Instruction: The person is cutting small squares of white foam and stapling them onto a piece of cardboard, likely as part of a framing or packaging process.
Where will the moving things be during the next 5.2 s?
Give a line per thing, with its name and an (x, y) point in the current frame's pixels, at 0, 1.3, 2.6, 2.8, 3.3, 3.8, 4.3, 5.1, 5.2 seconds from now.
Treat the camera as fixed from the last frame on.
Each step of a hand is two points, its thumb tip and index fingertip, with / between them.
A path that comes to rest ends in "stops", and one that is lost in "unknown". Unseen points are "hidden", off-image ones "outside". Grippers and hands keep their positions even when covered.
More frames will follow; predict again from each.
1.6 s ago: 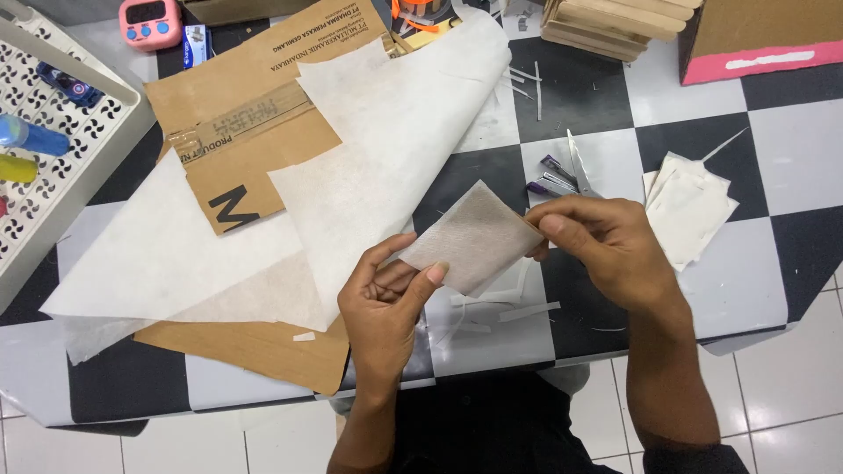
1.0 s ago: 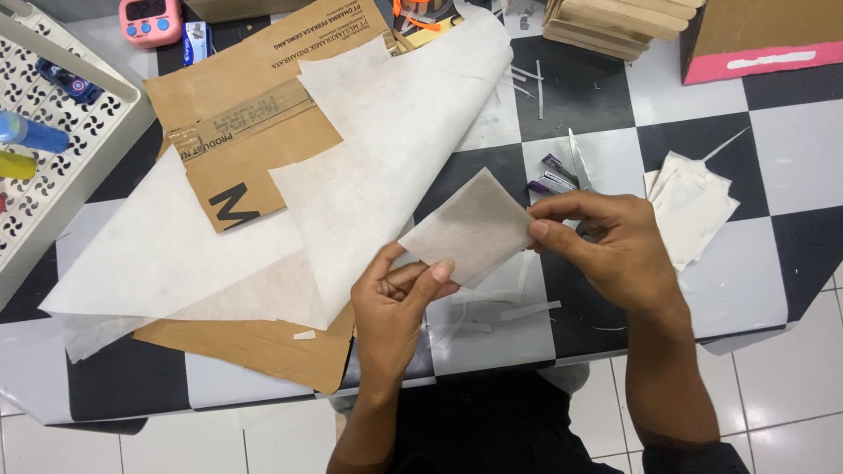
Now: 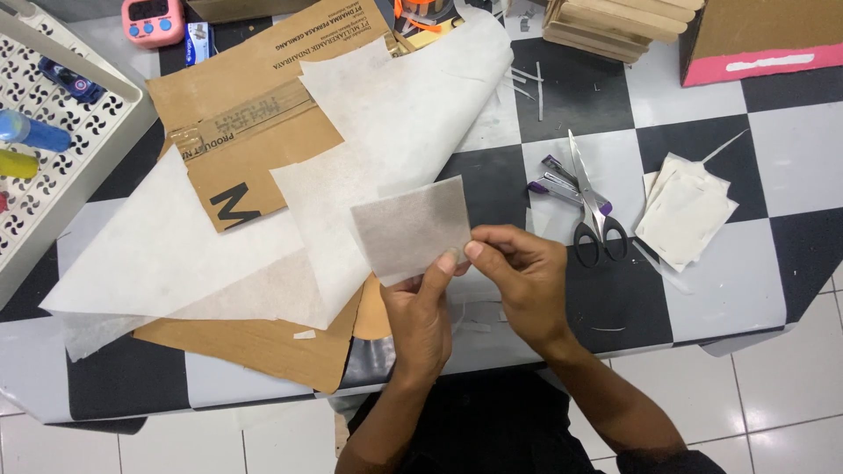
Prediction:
small cardboard square covered in white foam: (414, 229) (444, 232) (448, 234) (449, 234) (449, 229) (452, 219) (444, 225) stops
left hand: (456, 254)/(442, 236) (448, 261)/(453, 276) (444, 266)/(447, 271) (444, 264)/(448, 261) (444, 255)/(450, 249) (451, 267)/(454, 262) (443, 262)/(448, 246) stops
right hand: (470, 245)/(463, 237) (489, 230)/(490, 205) (492, 243)/(493, 218) (493, 243)/(495, 217) (492, 239)/(496, 217) (495, 237)/(503, 216) (488, 240)/(496, 219) stops

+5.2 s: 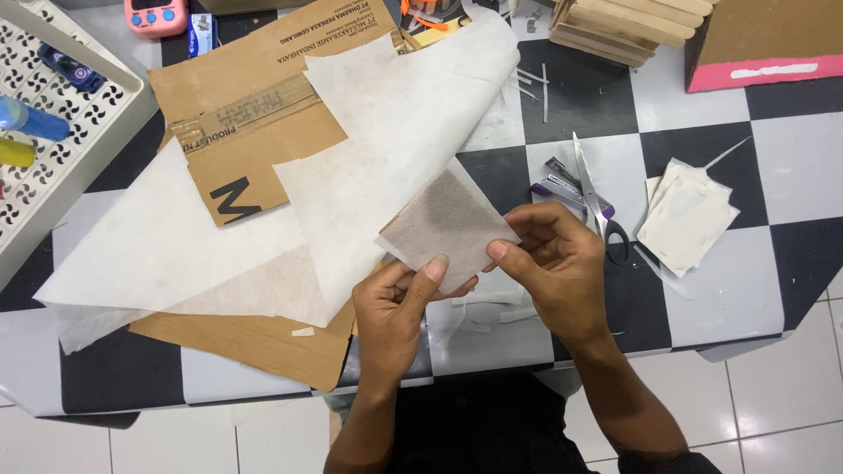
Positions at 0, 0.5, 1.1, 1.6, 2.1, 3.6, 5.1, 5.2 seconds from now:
small cardboard square covered in white foam: (448, 228) (449, 231) (448, 235) (445, 226) (436, 219) (427, 213) (459, 198) (460, 197)
purple stapler: (572, 192) (572, 192) (572, 192) (572, 192) (572, 192) (489, 276) (503, 267) (505, 267)
left hand: (446, 262)/(453, 250) (453, 265)/(460, 260) (448, 271)/(458, 263) (441, 258)/(453, 251) (453, 265)/(453, 258) (440, 258)/(439, 254) (469, 233)/(470, 230) (472, 233)/(472, 232)
right hand: (493, 246)/(501, 220) (495, 252)/(504, 223) (498, 255)/(503, 226) (494, 245)/(500, 224) (490, 237)/(492, 219) (487, 270)/(455, 249) (484, 251)/(468, 228) (484, 249)/(473, 233)

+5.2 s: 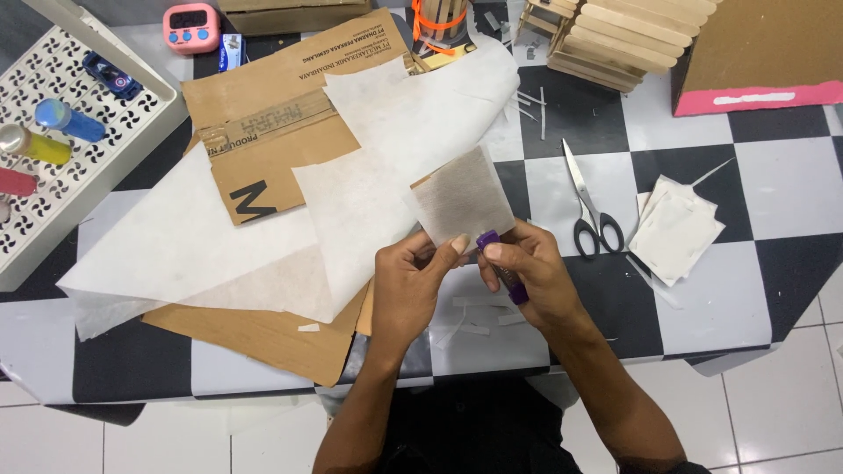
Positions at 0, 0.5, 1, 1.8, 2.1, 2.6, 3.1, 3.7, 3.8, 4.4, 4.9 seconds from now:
small cardboard square covered in white foam: (462, 199) (441, 209) (468, 239) (460, 249) (461, 251) (463, 255) (447, 267) (444, 207) (442, 204) (426, 195) (446, 204)
purple stapler: (503, 266) (517, 249) (549, 201) (536, 208) (534, 208) (534, 209) (497, 231) (513, 226) (510, 233) (491, 265) (489, 268)
left hand: (472, 230)/(473, 232) (445, 251)/(446, 247) (458, 252)/(458, 232) (429, 234)/(429, 223) (429, 237)/(427, 219) (431, 244)/(427, 221) (439, 240)/(441, 217) (464, 241)/(443, 223) (453, 238)/(437, 219) (444, 240)/(435, 229) (459, 251)/(451, 241)
right hand: (484, 250)/(473, 236) (511, 244)/(498, 223) (488, 223)/(516, 189) (480, 232)/(504, 199) (479, 234)/(501, 204) (480, 237)/(501, 203) (462, 255)/(468, 221) (472, 213)/(495, 197) (470, 215)/(493, 199) (495, 243)/(457, 252) (477, 246)/(463, 251)

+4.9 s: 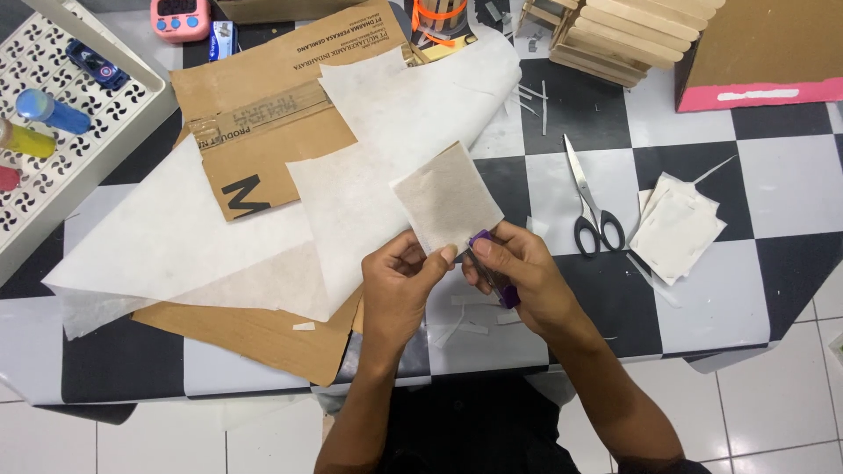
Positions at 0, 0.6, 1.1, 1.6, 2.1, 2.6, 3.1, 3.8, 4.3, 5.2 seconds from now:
small cardboard square covered in white foam: (447, 200) (462, 199) (438, 194) (458, 203) (453, 225) (437, 221) (422, 215) (414, 223) (417, 226) (420, 228)
purple stapler: (494, 269) (500, 268) (516, 232) (529, 222) (537, 220) stops
black-handled scissors: (589, 203) (589, 203) (589, 203) (589, 203) (589, 203) (590, 208) (568, 224) (485, 282) stops
left hand: (460, 248)/(452, 238) (479, 243)/(475, 232) (444, 240)/(437, 223) (452, 243)/(449, 231) (486, 244)/(477, 235) (471, 235)/(460, 222) (453, 233)/(447, 216) (453, 244)/(442, 228) (455, 249)/(438, 227) (458, 249)/(443, 226)
right hand: (478, 244)/(463, 249) (475, 239)/(467, 232) (487, 240)/(503, 206) (507, 223)/(520, 200) (493, 241)/(485, 237) (587, 245)/(598, 219) (576, 280)/(571, 220) (481, 339)/(469, 280) (481, 337)/(469, 278) (475, 324)/(473, 289)

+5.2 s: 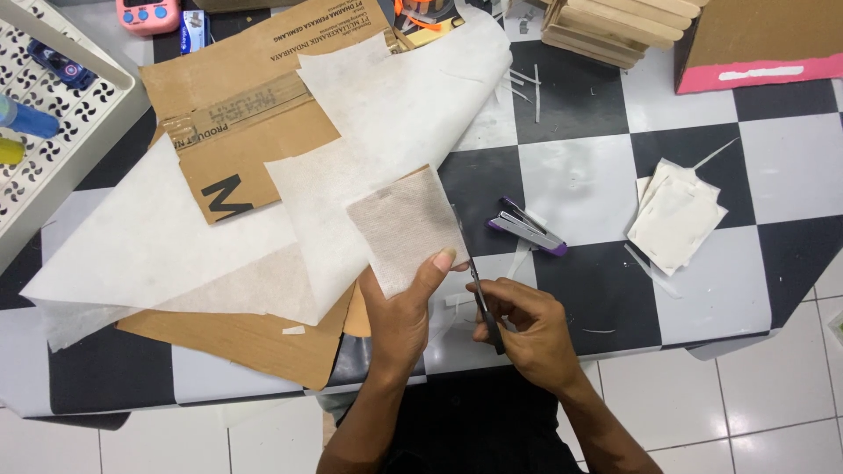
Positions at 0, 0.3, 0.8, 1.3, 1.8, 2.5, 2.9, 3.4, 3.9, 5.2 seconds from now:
small cardboard square covered in white foam: (407, 229) (402, 232) (426, 221) (440, 240) (393, 245) (401, 240) (400, 238) (402, 240) (416, 242) (380, 231)
black-handled scissors: (477, 280) (495, 261) (613, 171) (524, 201) (478, 266) (468, 273) (466, 270) (462, 267) (473, 257) (463, 274)
left hand: (447, 251)/(432, 226) (443, 255)/(413, 219) (423, 259)/(427, 241) (420, 250)/(434, 225) (432, 249)/(413, 221) (437, 255)/(418, 226) (438, 251)/(422, 225) (438, 250)/(424, 230) (452, 258)/(435, 244) (424, 242)/(408, 218)
right hand: (468, 326)/(465, 289) (483, 308)/(484, 265) (572, 219)/(588, 169) (486, 248)/(508, 206) (475, 317)/(465, 256) (459, 316)/(455, 271) (456, 316)/(454, 271) (450, 317)/(451, 277) (464, 299)/(466, 262) (460, 324)/(459, 278)

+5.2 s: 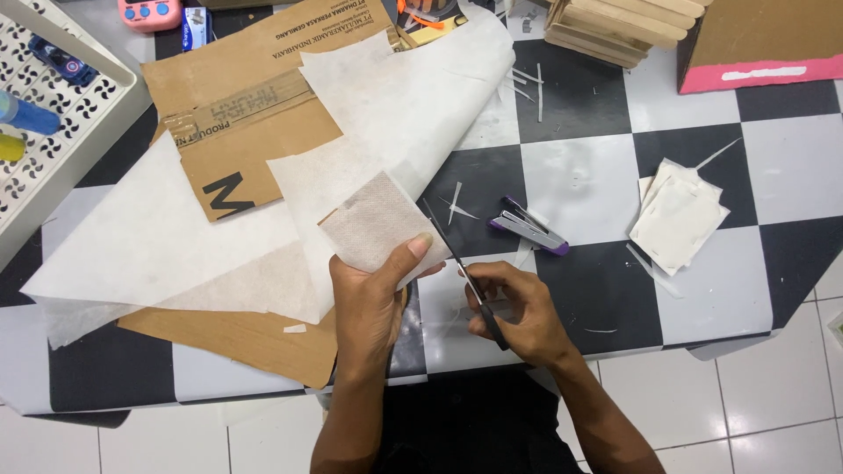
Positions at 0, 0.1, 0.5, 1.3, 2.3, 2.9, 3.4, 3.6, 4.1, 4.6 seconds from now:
small cardboard square covered in white foam: (383, 230) (383, 231) (382, 230) (399, 249) (403, 249) (403, 238) (381, 219) (382, 217) (421, 222) (436, 210)
purple stapler: (529, 229) (529, 229) (529, 229) (529, 229) (529, 229) (529, 229) (529, 229) (529, 229) (495, 240) (490, 264)
black-handled scissors: (466, 274) (465, 272) (471, 285) (455, 275) (463, 273) (458, 260) (561, 172) stops
left hand: (427, 242)/(411, 218) (427, 244)/(411, 220) (415, 237)/(392, 207) (430, 237)/(408, 219) (431, 237)/(414, 224) (431, 234)/(421, 224) (409, 233)/(400, 221) (408, 234)/(399, 225) (437, 241)/(435, 234) (453, 236)/(446, 236)
right hand: (463, 324)/(462, 278) (464, 321)/(462, 279) (466, 333)/(451, 273) (434, 322)/(438, 272) (441, 322)/(443, 275) (436, 306)/(447, 266) (567, 207)/(576, 182) (573, 202)/(568, 185) (504, 254)/(490, 224) (495, 242)/(465, 242)

